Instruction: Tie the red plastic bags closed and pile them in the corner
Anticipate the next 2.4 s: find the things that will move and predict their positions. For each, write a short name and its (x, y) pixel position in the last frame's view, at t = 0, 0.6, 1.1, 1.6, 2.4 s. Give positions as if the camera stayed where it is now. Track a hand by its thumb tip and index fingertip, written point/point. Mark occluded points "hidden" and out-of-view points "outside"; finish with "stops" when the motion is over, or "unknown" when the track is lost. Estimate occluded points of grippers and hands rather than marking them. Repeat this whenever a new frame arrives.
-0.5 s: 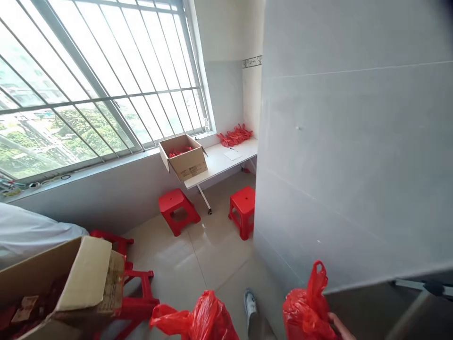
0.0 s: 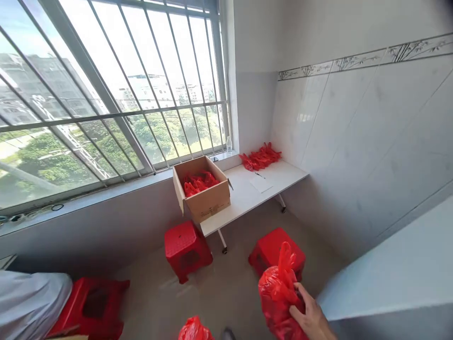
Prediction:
knotted red plastic bag: hidden (228, 182) (239, 161) (238, 157) (241, 161)
bunch of knotted red plastic bags: (281, 297) (263, 199) (253, 157) (247, 150) (250, 154)
right hand: (292, 302)/(287, 286) (269, 199)/(272, 198) (256, 156)/(256, 156) (251, 151)/(252, 150) (242, 166)/(243, 166)

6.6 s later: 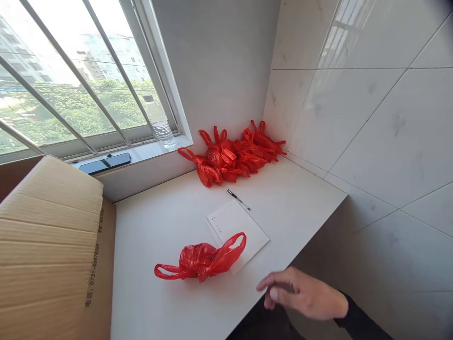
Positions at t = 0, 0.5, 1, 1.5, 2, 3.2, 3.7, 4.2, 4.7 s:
knotted red plastic bag: (200, 260) (193, 272) (196, 286) (193, 284) (194, 279) (199, 296) (192, 303) (188, 293) (189, 299)
right hand: (270, 290)/(257, 289) (213, 277)/(204, 274) (216, 275)/(213, 278) (211, 280)/(206, 284) (207, 279)/(206, 273) (219, 277)/(210, 270) (205, 288)/(203, 286) (197, 284)/(192, 278) (195, 283)/(190, 283)

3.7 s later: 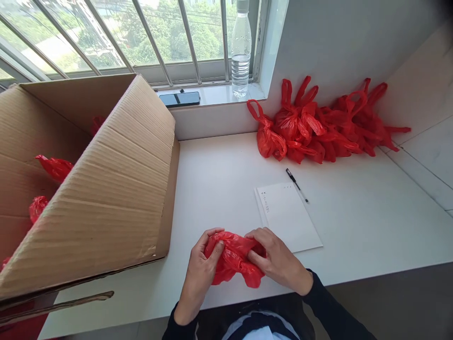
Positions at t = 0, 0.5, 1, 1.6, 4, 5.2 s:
knotted red plastic bag: (234, 255) (234, 248) (234, 252) (236, 239) hidden (39, 278)
left hand: (223, 239)/(224, 229) (230, 245)/(226, 242) (233, 251)/(230, 235) (225, 237)/(231, 239) unknown
right hand: (248, 250)/(244, 246) (248, 249)/(239, 236) (245, 246)/(237, 240) (251, 232)/(241, 226) unknown

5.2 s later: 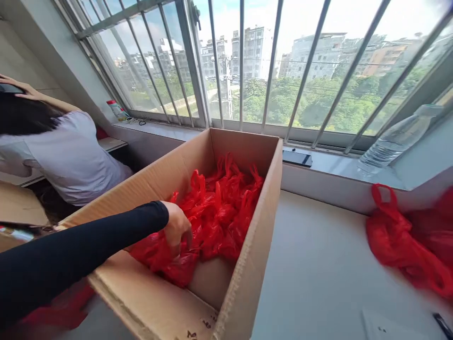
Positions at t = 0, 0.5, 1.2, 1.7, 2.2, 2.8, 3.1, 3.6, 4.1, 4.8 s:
knotted red plastic bag: (396, 244) (396, 244) (357, 306) (336, 322) outside outside outside outside outside outside

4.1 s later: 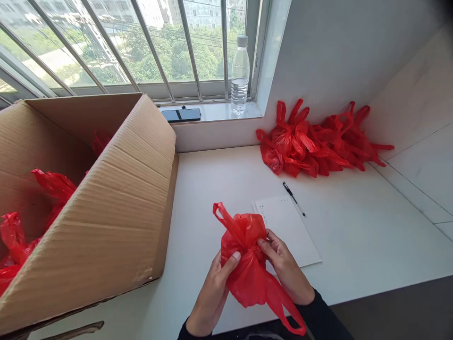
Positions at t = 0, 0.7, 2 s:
left hand: (238, 252)/(243, 240) (244, 255)/(248, 248) (241, 265)/(247, 246)

